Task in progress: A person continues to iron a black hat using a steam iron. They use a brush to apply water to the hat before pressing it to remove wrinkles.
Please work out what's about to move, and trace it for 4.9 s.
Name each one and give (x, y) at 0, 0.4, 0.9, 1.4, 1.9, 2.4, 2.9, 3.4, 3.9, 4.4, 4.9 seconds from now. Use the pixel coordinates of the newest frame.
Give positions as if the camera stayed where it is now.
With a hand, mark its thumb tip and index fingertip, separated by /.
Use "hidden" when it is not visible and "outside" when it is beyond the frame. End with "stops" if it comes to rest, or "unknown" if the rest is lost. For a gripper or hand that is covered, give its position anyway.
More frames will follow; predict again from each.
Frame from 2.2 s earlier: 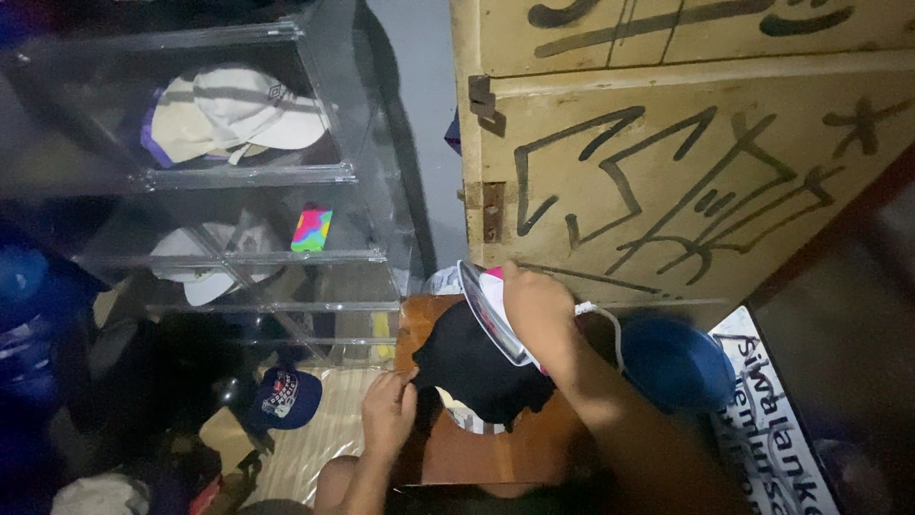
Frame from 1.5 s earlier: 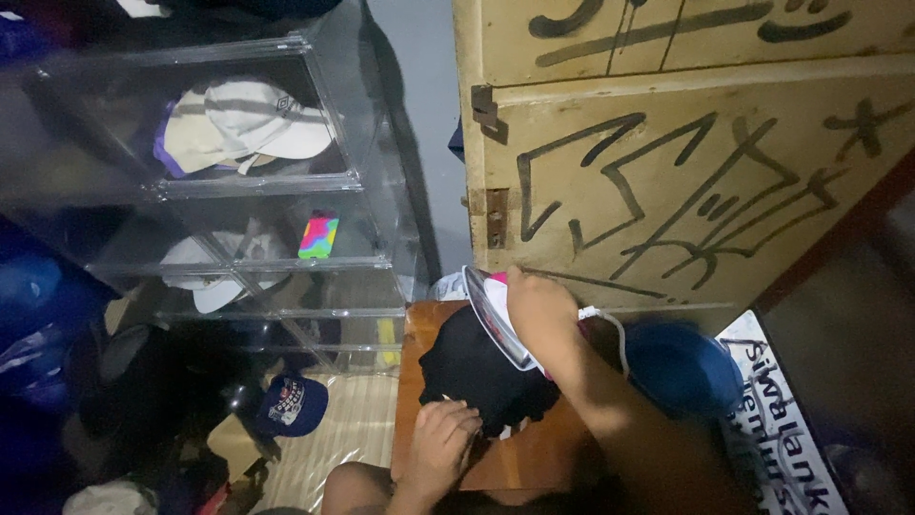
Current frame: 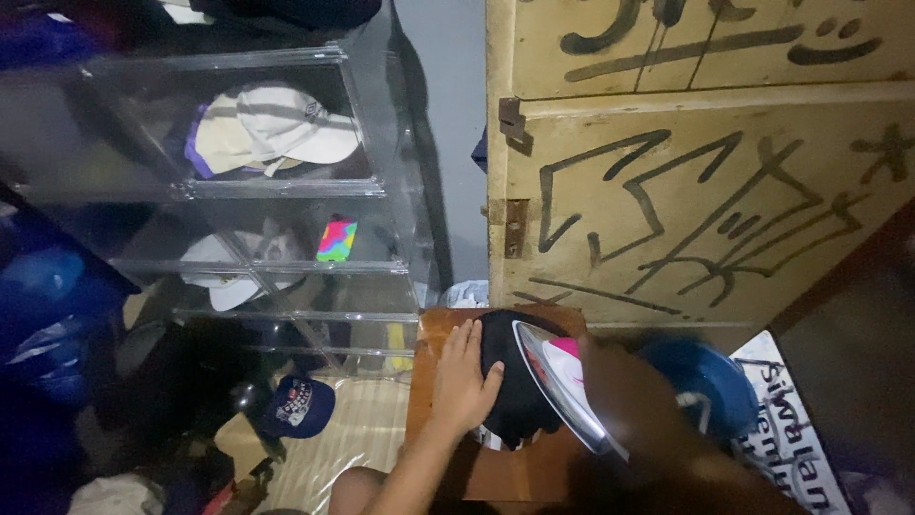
white and pink steam iron: (569, 383) (531, 334) (558, 371) (529, 336) (536, 345) (538, 353) (538, 352) (542, 366) (524, 333) (550, 380) (524, 326)
right hand: (596, 360)/(583, 356) (549, 298)/(542, 300) (579, 341)/(572, 350) (542, 298)/(540, 302) (545, 317)/(553, 328) (555, 325)/(554, 328) (545, 328)/(552, 329) (557, 336)/(558, 343) (540, 294)/(542, 303) (571, 357)/(566, 357) (541, 292)/(534, 294)

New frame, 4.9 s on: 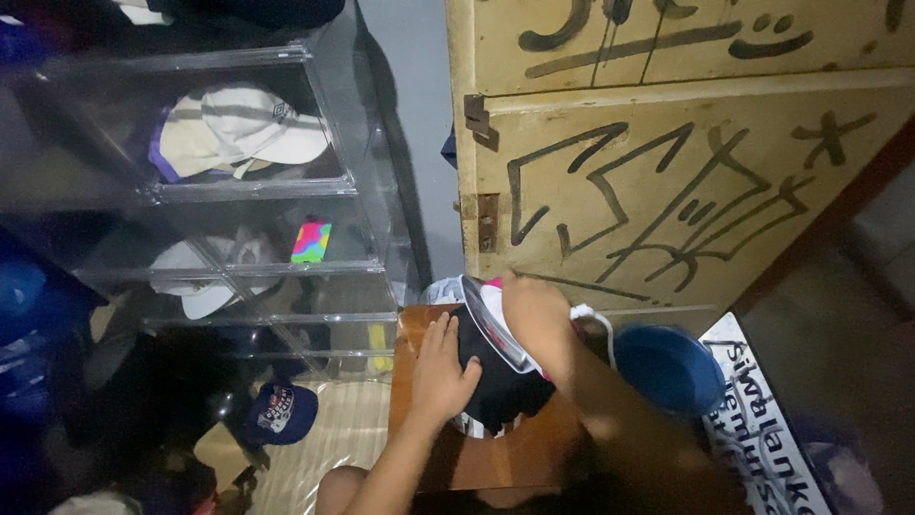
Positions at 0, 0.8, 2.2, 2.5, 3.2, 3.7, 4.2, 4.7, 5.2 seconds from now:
white and pink steam iron: (505, 323) (517, 344) (524, 340) (536, 380) (506, 333) (499, 324) (500, 326) (485, 309) (495, 313)
right hand: (520, 288)/(513, 292) (533, 314)/(530, 319) (533, 323)/(541, 323) (548, 372)/(549, 361) (518, 307)/(518, 307) (511, 291)/(510, 295) (504, 305)/(509, 298) (484, 271)/(484, 280) (491, 280)/(492, 288)

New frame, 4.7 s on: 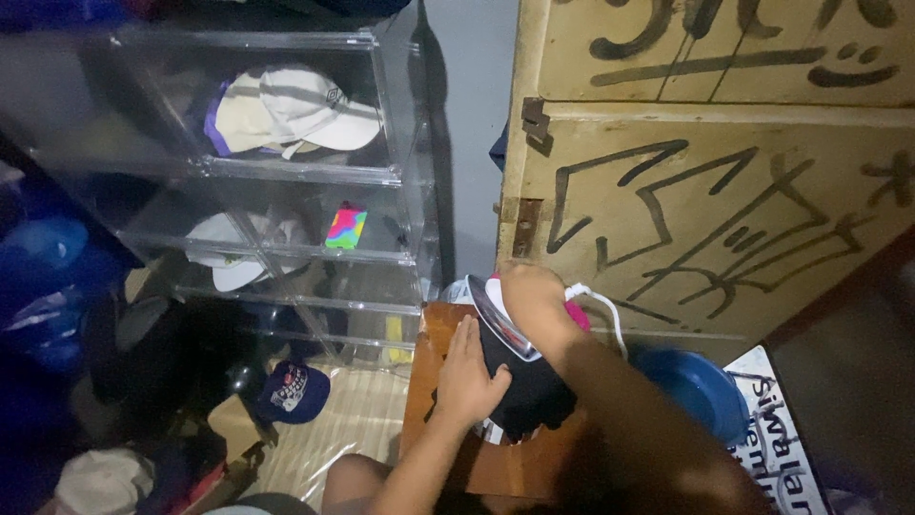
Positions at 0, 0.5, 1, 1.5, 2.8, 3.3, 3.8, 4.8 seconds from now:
white and pink steam iron: (516, 315) (526, 320) (534, 338) (511, 312) (536, 323) (546, 356) (536, 335) (546, 351)
right hand: (518, 276)/(518, 285) (526, 286)/(525, 294) (539, 303)/(535, 309) (518, 277)/(518, 288) (545, 287)/(545, 289) (555, 327)/(563, 328) (549, 302)/(549, 308) (558, 326)/(565, 329)

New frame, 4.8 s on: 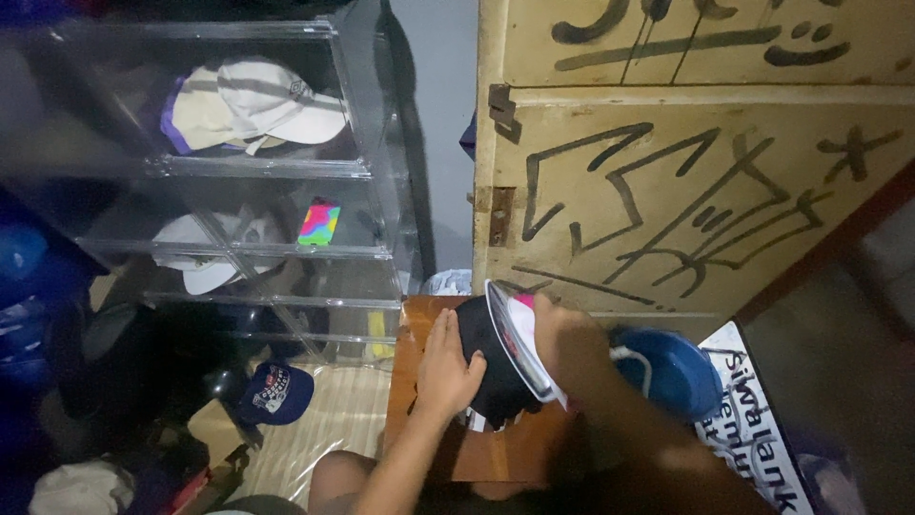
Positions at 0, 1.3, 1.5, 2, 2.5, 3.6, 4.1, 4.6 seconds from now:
white and pink steam iron: (529, 339) (543, 389) (533, 380) (546, 366) (512, 391) (583, 340) (501, 402) (593, 337)
left hand: (480, 354)/(453, 313) (482, 415)/(486, 426) (492, 426)/(493, 419) (499, 430)/(488, 446) (495, 429)/(493, 404) (499, 429)/(486, 444) (503, 431)/(497, 441) (499, 428)/(488, 445)
right hand: (539, 314)/(546, 317) (543, 362)/(570, 368) (537, 359)/(555, 363) (549, 342)/(565, 342) (510, 374)/(529, 371) (580, 313)/(599, 311) (498, 393)/(514, 381) (593, 310)/(610, 310)

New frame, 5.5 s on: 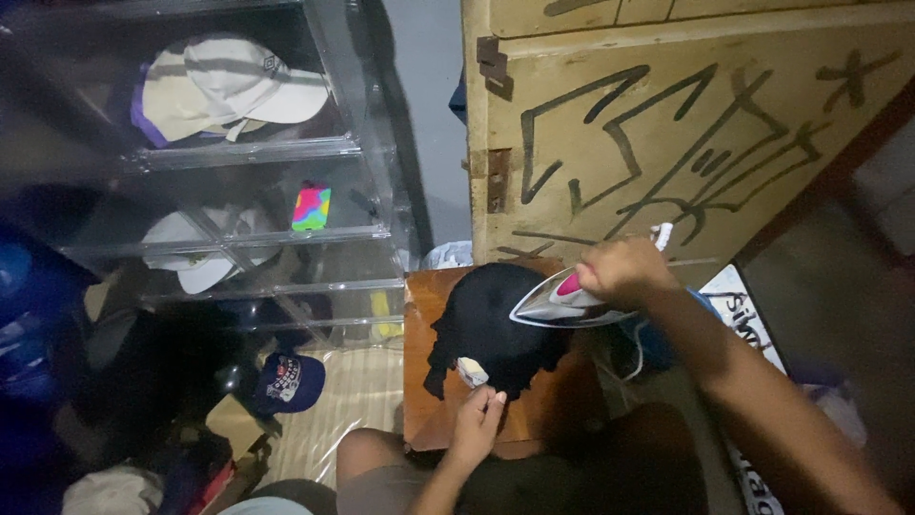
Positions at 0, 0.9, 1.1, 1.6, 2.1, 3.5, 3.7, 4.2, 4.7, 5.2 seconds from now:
white and pink steam iron: (582, 296) (571, 299) (537, 325) (534, 328) (511, 358) (590, 301) (578, 330) (581, 311) (571, 329) (513, 277)
left hand: (500, 396)/(493, 413) (499, 395)/(493, 414) (500, 393)/(493, 411) (501, 398)/(495, 416) (505, 395)/(503, 379) (504, 400)/(496, 417) stops
right hand: (578, 267)/(600, 269) (570, 267)/(594, 272) (544, 301)/(556, 301) (539, 303)/(551, 303) (505, 336)/(522, 337) (594, 271)/(615, 276) (587, 310)/(602, 305) (591, 280)/(605, 292) (561, 305)/(582, 316) (494, 245)/(521, 244)

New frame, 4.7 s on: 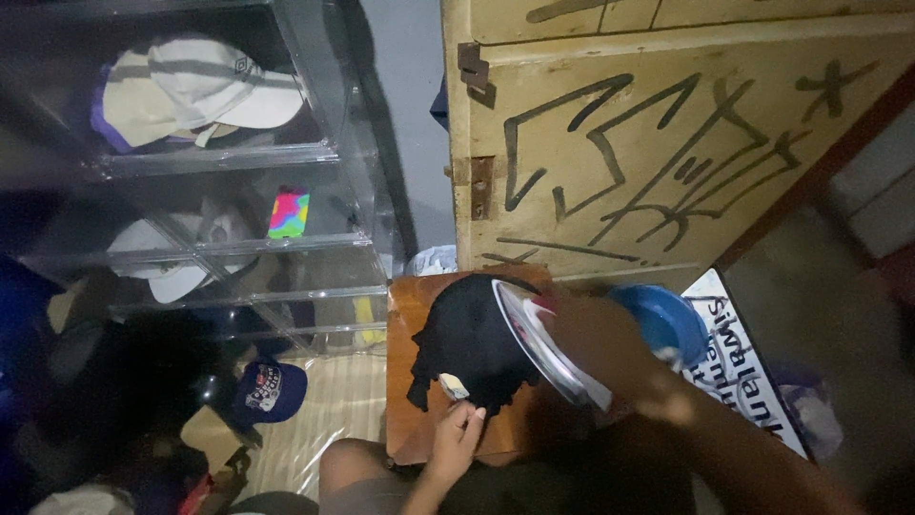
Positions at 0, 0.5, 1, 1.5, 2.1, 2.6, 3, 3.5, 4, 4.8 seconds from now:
white and pink steam iron: (552, 340) (495, 286) (554, 363) (508, 284) (544, 364) (503, 296) (547, 358) (497, 293) (533, 340) (512, 313)
right hand: (542, 316)/(562, 327) (475, 253)/(503, 252) (540, 334)/(560, 335) (493, 247)/(512, 243) (528, 335)/(553, 338) (489, 261)/(508, 257) (535, 330)/(560, 332) (479, 256)/(501, 259) (520, 310)/(542, 304) (496, 300)/(511, 276)

